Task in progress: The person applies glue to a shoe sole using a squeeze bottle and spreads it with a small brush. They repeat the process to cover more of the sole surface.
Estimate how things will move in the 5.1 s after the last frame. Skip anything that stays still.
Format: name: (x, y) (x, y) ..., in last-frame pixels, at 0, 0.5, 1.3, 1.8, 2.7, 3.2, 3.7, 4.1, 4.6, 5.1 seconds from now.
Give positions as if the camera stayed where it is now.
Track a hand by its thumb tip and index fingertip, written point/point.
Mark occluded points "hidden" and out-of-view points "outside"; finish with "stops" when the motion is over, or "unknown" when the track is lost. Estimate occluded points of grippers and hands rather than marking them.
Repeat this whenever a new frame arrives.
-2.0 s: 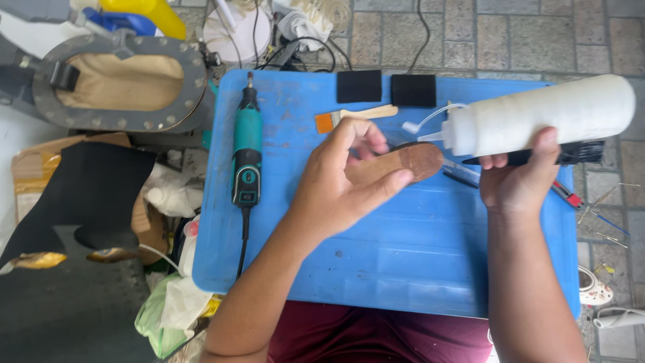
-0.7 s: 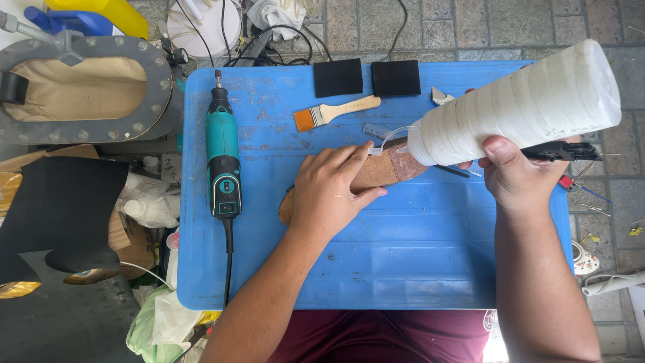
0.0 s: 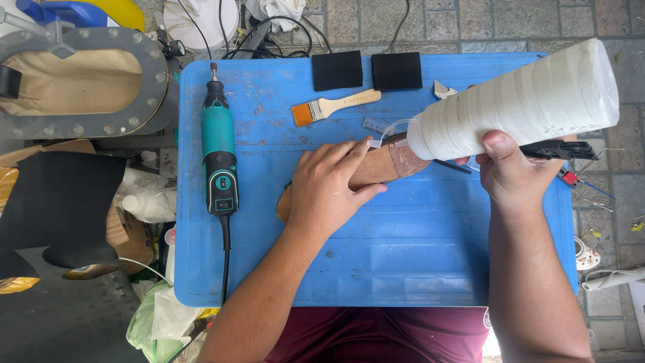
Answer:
white glue squeeze bottle: (508, 110) (510, 112) (508, 119) (508, 124) (544, 78) (569, 39) (556, 55) stops
small black brush: (536, 150) (539, 150) (539, 153) (540, 157) (526, 122) (531, 91) (511, 137) (503, 137) (498, 135) (448, 163)
right hand: (492, 134)/(515, 97) (497, 134)/(511, 105) (494, 144)/(504, 112) (495, 151)/(508, 109) (598, 72)/(547, 58) (590, 58)/(488, 64) (493, 168)/(503, 140) (507, 135)/(550, 128) (475, 141)/(495, 122) (435, 161)/(440, 152)

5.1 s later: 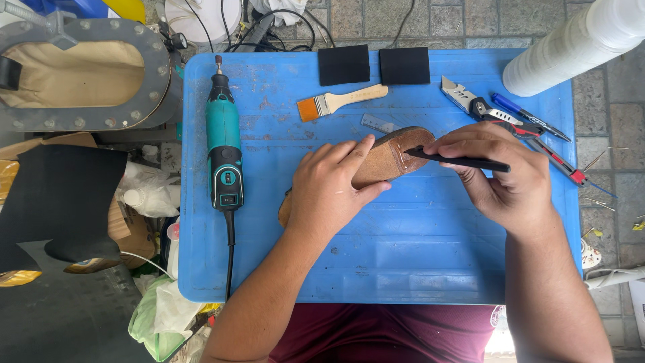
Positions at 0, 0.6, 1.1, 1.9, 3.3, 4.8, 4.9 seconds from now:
small black brush: (456, 159) (445, 152) (447, 157) (450, 160) (455, 171) (451, 173) (450, 174)
right hand: (442, 157)/(447, 147) (432, 147)/(443, 140) (434, 148)/(445, 149) (436, 154)/(447, 155) (444, 159)/(455, 165) (438, 164)/(449, 167) (437, 165)/(448, 168)

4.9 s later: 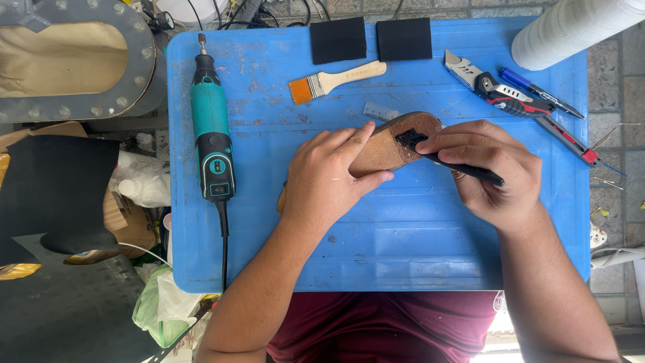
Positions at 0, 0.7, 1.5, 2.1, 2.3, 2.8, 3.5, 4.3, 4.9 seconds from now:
small black brush: (450, 159) (456, 163) (456, 170) (453, 166) (455, 167) (460, 169) (470, 161) (481, 137) (485, 136)
right hand: (437, 150)/(449, 153) (444, 151)/(454, 155) (443, 165)/(455, 164) (439, 159)/(452, 159) (442, 160)/(454, 160) (453, 157)/(459, 162) (458, 152)/(466, 158) (460, 147)/(491, 130) (466, 145)/(498, 125)

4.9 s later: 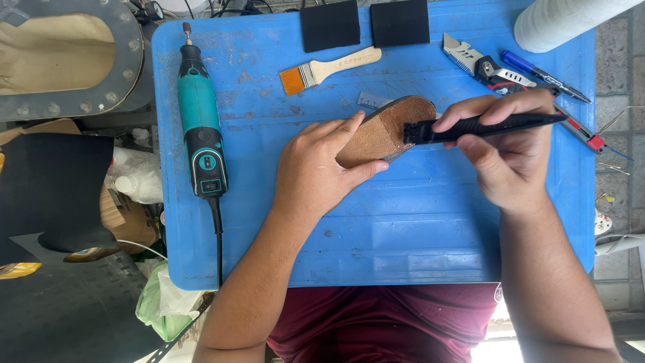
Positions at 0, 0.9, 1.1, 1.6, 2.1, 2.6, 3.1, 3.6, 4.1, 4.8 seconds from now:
small black brush: (484, 125) (490, 122) (490, 119) (494, 110) (518, 102) (497, 121) (529, 99) (492, 103) (510, 87) (468, 59)
right hand: (463, 135)/(497, 113) (472, 127)/(510, 111) (474, 108)/(516, 112) (476, 101)/(509, 107) (494, 87)/(528, 93) (490, 103)/(522, 108) (509, 78)/(534, 81) (480, 89)/(504, 86) (483, 80)/(512, 70) (454, 72)/(459, 49)

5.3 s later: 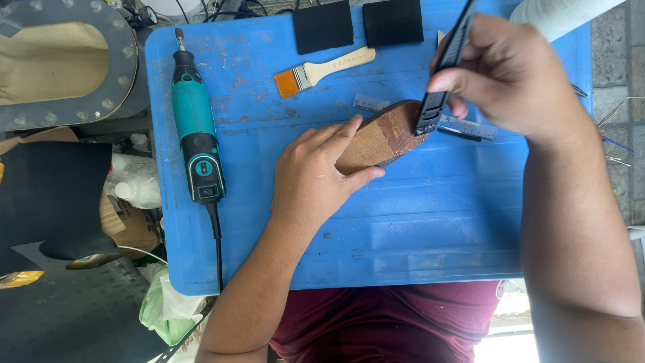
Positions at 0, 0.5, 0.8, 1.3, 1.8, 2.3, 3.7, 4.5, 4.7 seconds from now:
white glue squeeze bottle: (564, 10) (564, 10) (564, 10) (564, 10) (564, 10) outside (522, 27) (553, 21) (567, 12)
small black brush: (445, 66) (502, 48) (463, 82) (538, 53) (522, 59) (568, 57) (534, 90) (551, 78) (548, 76)
left hand: (383, 177)/(358, 118) (384, 177)/(359, 118) (383, 177)/(358, 117) (382, 177)/(355, 116) (364, 166)/(339, 110) (379, 166)/(352, 112) (387, 163)/(359, 110) stops
right hand: (429, 74)/(442, 64) (475, 52)/(500, 41) (449, 78)/(480, 56) (534, 44)/(548, 40) outside outside (461, 85)/(511, 21) (505, 64)/(551, 17) (528, 45)/(573, 5)

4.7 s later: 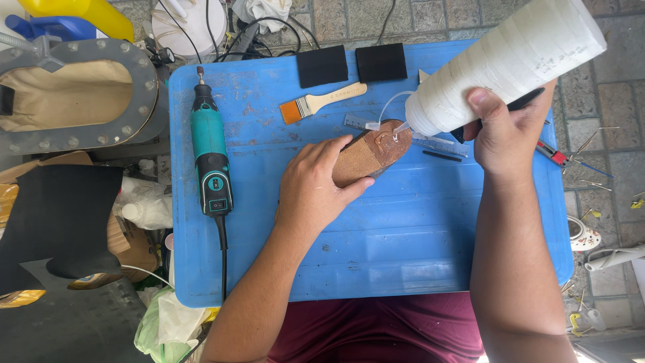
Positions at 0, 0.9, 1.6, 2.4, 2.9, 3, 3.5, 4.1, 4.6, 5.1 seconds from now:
white glue squeeze bottle: (503, 67) (504, 73) (544, 45) stops
small black brush: (498, 113) (477, 128) (499, 106) (435, 163) (429, 152) (433, 135) (435, 122) (441, 119) (420, 182) (457, 163)
right hand: (478, 90)/(512, 61) (547, 56)/(497, 57) (596, 52)/(502, 49) (421, 158)/(434, 146) (412, 153)/(417, 146) (419, 138)/(423, 136) (423, 126)/(425, 125) (430, 120)/(435, 120) (416, 178)/(417, 159) (447, 160)/(441, 147)

